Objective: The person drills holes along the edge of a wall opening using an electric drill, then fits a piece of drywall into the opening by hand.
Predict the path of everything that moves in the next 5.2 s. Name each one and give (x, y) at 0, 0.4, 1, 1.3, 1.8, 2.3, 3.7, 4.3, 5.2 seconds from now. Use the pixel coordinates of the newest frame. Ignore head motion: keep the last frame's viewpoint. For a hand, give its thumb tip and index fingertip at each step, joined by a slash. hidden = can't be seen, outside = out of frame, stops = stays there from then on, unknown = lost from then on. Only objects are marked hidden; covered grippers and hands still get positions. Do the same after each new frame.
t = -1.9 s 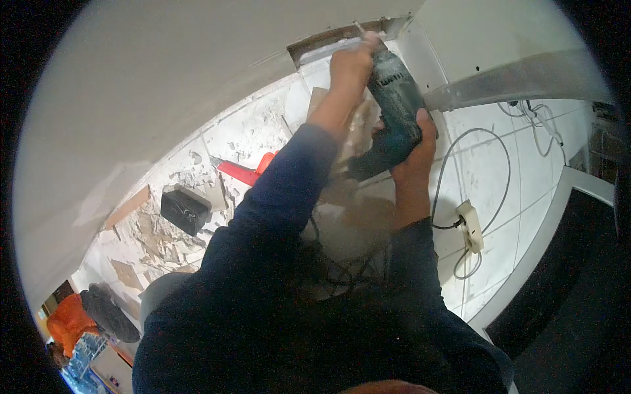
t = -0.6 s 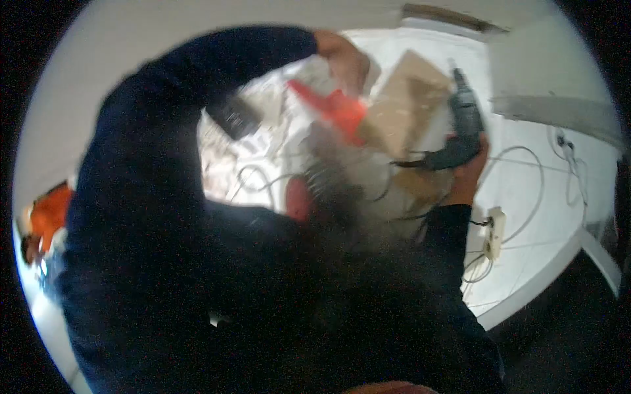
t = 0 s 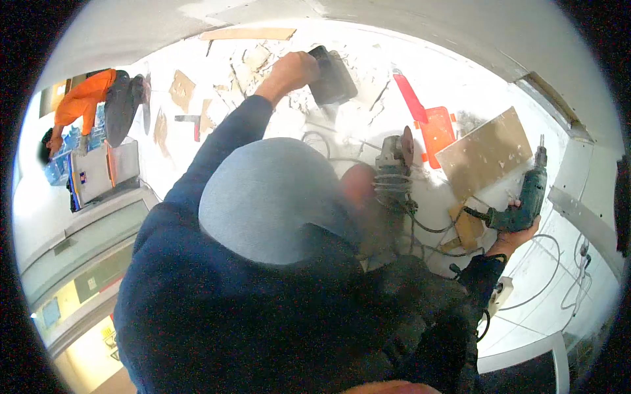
teal electric drill: (530, 197) (531, 194) (530, 199) (531, 199) (532, 202) (534, 201) (529, 188) (525, 181) (525, 174)
left hand: (313, 73)/(311, 70) (326, 76)/(325, 73) (329, 75)/(324, 69) (323, 70)/(322, 68) (525, 119)/(543, 116) (555, 130)/(558, 128) (506, 95)/(504, 94) (539, 88)/(538, 93) (538, 88)/(537, 91)
right hand: (538, 217)/(528, 198) (537, 216)/(525, 199) (540, 218)/(531, 200) (540, 219)/(533, 201) (541, 221)/(535, 203) (541, 221)/(534, 202) (539, 214)/(532, 190) (532, 208)/(524, 182) (528, 199)/(525, 177)

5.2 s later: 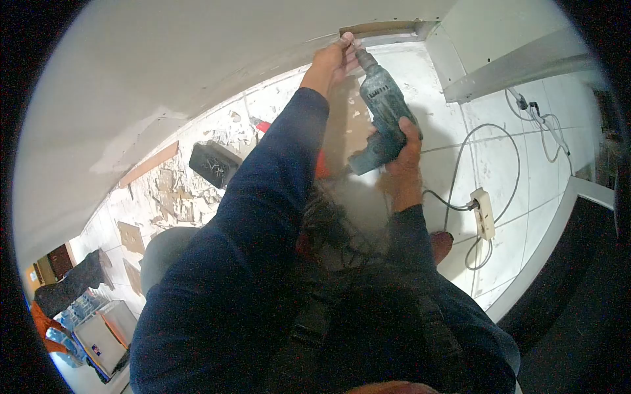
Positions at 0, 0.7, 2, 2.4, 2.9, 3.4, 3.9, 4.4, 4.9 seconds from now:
teal electric drill: (385, 106) (370, 102) (361, 100) (357, 98) (359, 96) (356, 91) stops
small dark screw: (353, 43) (339, 43) (336, 44) (334, 40) (339, 34) stops
left hand: (350, 36)/(353, 39) (334, 36)/(342, 36) (335, 37)/(341, 37) (332, 34)/(341, 36) (329, 49)/(337, 53) (345, 48)/(356, 42) (353, 37)/(350, 27) (349, 35)/(352, 30) (348, 34)/(352, 30)
right hand: (403, 120)/(391, 108) (379, 113)/(378, 102) (372, 114)/(376, 102) (361, 110)/(371, 100) (367, 106)/(378, 100) (363, 104)/(375, 97) (360, 108)/(373, 98) (364, 103)/(376, 95) (361, 103)/(376, 95)

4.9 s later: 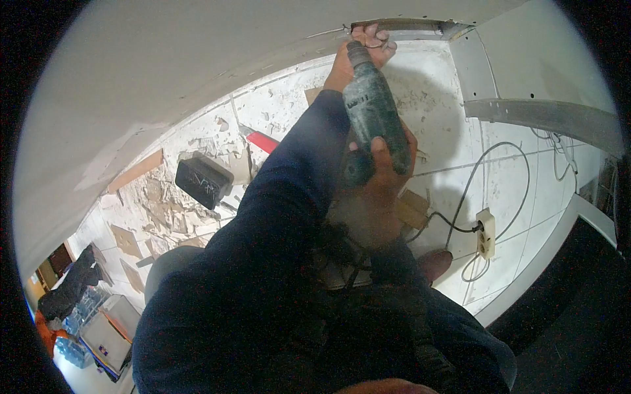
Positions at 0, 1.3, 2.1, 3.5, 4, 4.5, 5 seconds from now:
left hand: (361, 29)/(367, 23) (372, 36)/(366, 31) (367, 38)/(362, 30) (362, 33)/(358, 37) (361, 31)/(370, 24) (337, 40)/(369, 36) (356, 41)/(374, 55)

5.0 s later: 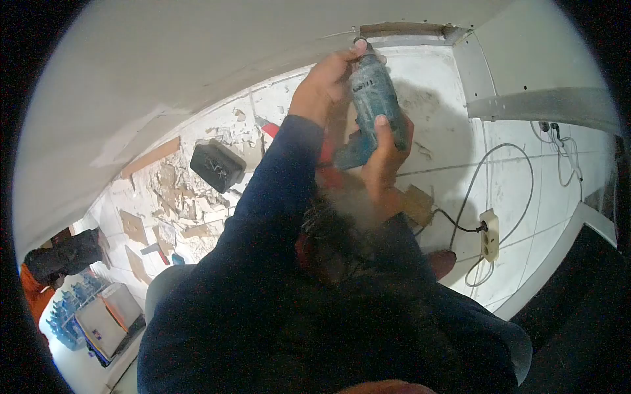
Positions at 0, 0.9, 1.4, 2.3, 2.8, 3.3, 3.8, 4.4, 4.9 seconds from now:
teal electric drill: (375, 99) (375, 99) (374, 99) (373, 99) (372, 100) (372, 99) (372, 100) (396, 112) (397, 111)
left hand: (363, 41)/(379, 55) (371, 47)/(377, 59) (375, 44)/(370, 58) (372, 41)/(380, 54) (371, 39)/(369, 54) (371, 42)/(371, 56) (372, 46)/(373, 57) (360, 36)/(345, 57) (351, 37)/(361, 49)
right hand: (382, 116)/(392, 108) (386, 117)/(390, 109) (385, 117)/(388, 110) (387, 117)/(382, 108) (384, 116)/(378, 106) (389, 116)/(371, 108) (390, 115)/(370, 106) (420, 126)/(399, 114) (419, 129)/(400, 117)

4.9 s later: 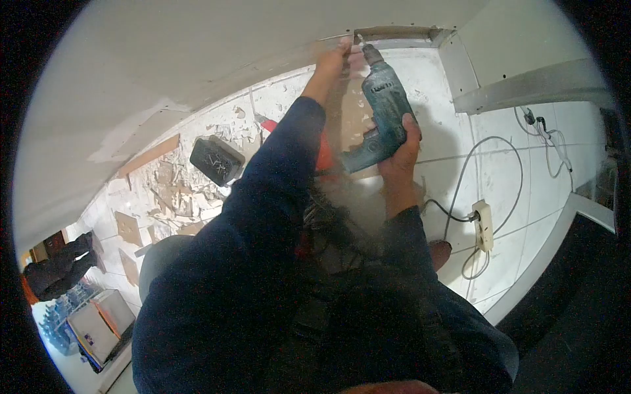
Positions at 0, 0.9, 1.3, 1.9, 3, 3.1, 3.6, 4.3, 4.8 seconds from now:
teal electric drill: (388, 101) (374, 95) (372, 93) (363, 83) (365, 67) (363, 64) (361, 68) (357, 74) (364, 81)
left hand: (345, 39)/(355, 50) (361, 50)/(378, 56) (359, 50)/(378, 57) (351, 48)/(376, 51) (352, 42)/(373, 49) (352, 42)/(374, 48) (361, 40)/(370, 55) (363, 46)/(350, 60) (361, 44)/(372, 56)
right hand: (408, 116)/(391, 107) (397, 109)/(380, 100) (394, 109)/(379, 100) (382, 106)/(375, 97) (391, 101)/(372, 96) (389, 103)/(372, 97) (374, 105)/(378, 100) (376, 105)/(375, 100) (385, 104)/(365, 99)

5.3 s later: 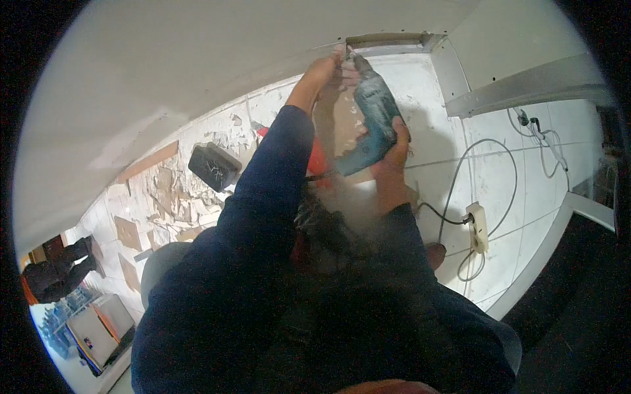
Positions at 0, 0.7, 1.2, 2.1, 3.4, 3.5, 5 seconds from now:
teal electric drill: (378, 109) (376, 146) (384, 147) (377, 189) (390, 186) stops
rectangular brown drywall piece: (341, 123) (341, 123) (341, 123) (341, 123) (334, 106) (341, 115) (377, 61)
left hand: (347, 51)/(353, 65) (357, 65)/(347, 69) (384, 80)/(383, 62) (301, 115)/(295, 110) (305, 32)/(306, 34) (290, 32)/(292, 39) (341, 59)/(331, 51)
right hand: (399, 119)/(379, 114) (396, 150)/(382, 148) (392, 154)/(387, 145) (390, 182)/(384, 179) (423, 29)/(397, 30) (427, 38)/(406, 28) (411, 56)/(404, 46)

